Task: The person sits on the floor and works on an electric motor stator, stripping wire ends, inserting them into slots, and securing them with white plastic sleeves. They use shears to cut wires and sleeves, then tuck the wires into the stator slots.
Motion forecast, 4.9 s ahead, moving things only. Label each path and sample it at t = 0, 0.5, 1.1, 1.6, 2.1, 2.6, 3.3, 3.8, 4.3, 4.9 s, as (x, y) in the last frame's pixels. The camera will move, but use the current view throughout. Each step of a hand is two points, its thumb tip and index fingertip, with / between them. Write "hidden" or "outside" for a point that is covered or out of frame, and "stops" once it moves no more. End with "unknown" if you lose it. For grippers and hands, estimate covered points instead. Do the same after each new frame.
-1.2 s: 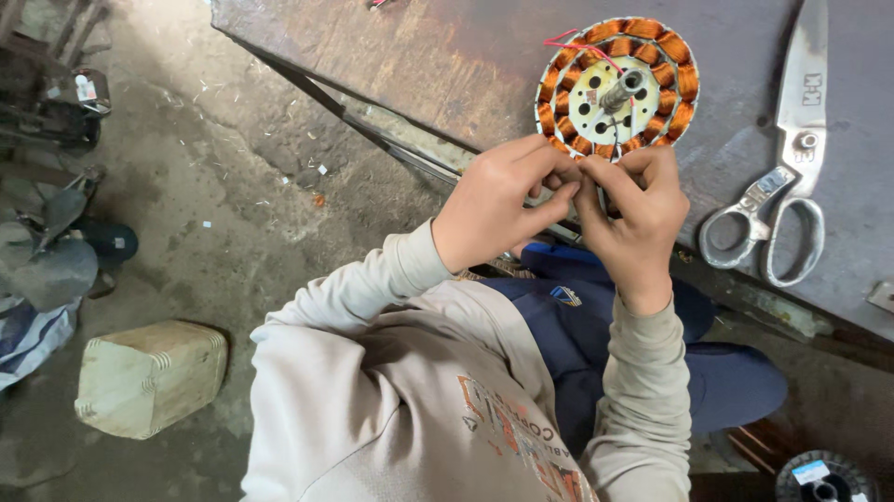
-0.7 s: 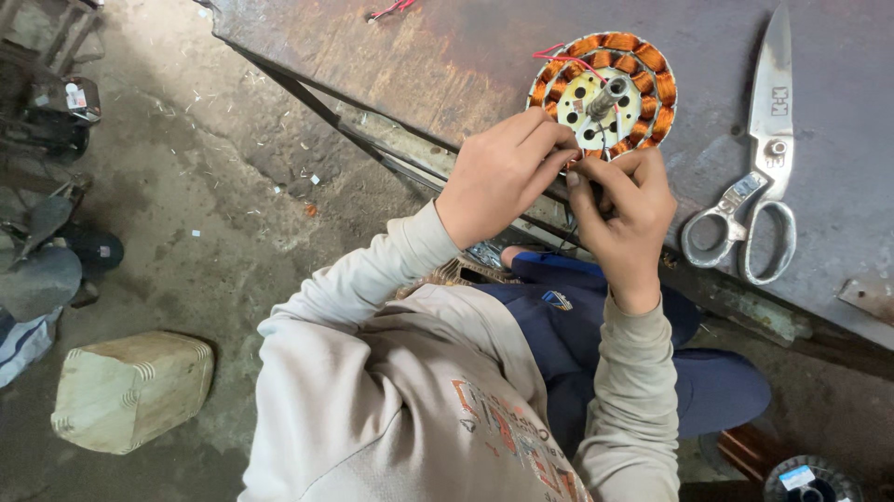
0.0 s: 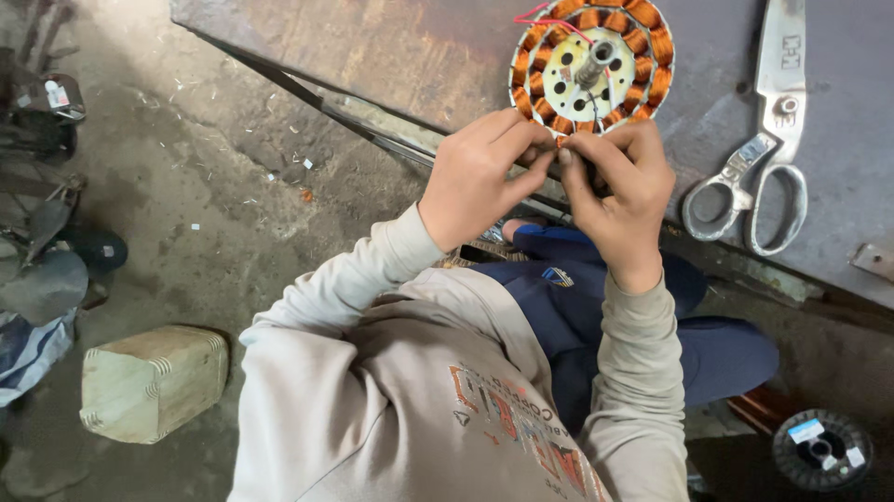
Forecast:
large metal shears: (784, 112) (784, 112) (784, 112) (784, 112) (784, 112) (784, 112) (784, 112) (759, 113) (707, 225) (550, 283)
left hand: (550, 158)/(545, 141) (552, 163)/(551, 151) (554, 176)/(557, 162) (554, 177)/(557, 163) (554, 176)/(559, 161) (549, 163)/(551, 148) (548, 158)/(558, 131) (539, 158)/(544, 142) (527, 158)/(530, 145) (518, 154)/(519, 140)
right hand: (569, 153)/(575, 140) (568, 159)/(575, 145) (568, 164)/(576, 145) (571, 165)/(578, 147) (573, 166)/(577, 147) (570, 168)/(573, 147) (566, 161)/(573, 139) (726, 196)/(758, 181) (649, 282)/(681, 288) (515, 331)/(545, 332)

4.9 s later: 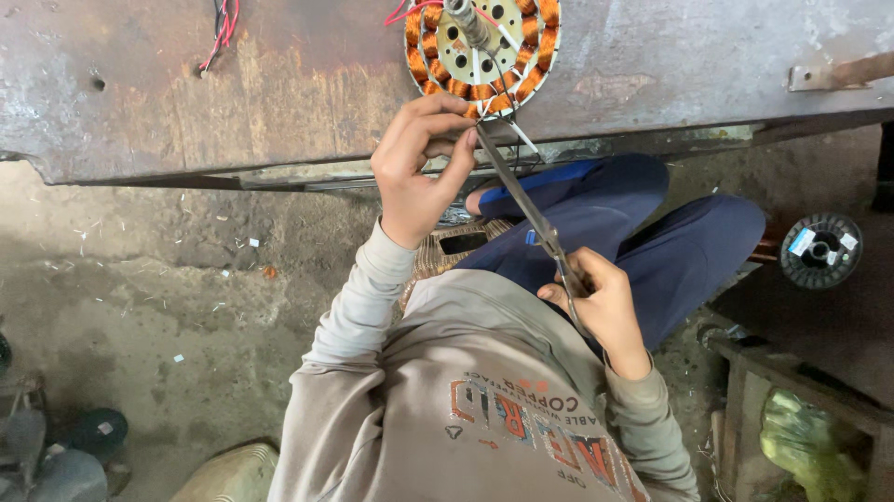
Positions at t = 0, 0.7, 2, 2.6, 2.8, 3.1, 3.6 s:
large metal shears: (549, 237) (554, 235) outside stops
white plastic sleeve: (524, 137) (524, 137) (524, 137) (564, 131) (568, 127) (568, 121) (570, 101)
left hand: (469, 133)/(466, 120) (469, 137)/(464, 128) (474, 104)/(466, 99) (468, 100)/(478, 71) (475, 103)/(489, 84) (489, 102)/(501, 84) (492, 107)/(502, 87)
right hand: (537, 295)/(564, 283) (532, 285)/(572, 275) (592, 118)/(619, 100) (555, 134)/(565, 123) (559, 126)/(567, 113) (560, 123)/(567, 107) (562, 106)/(570, 89)

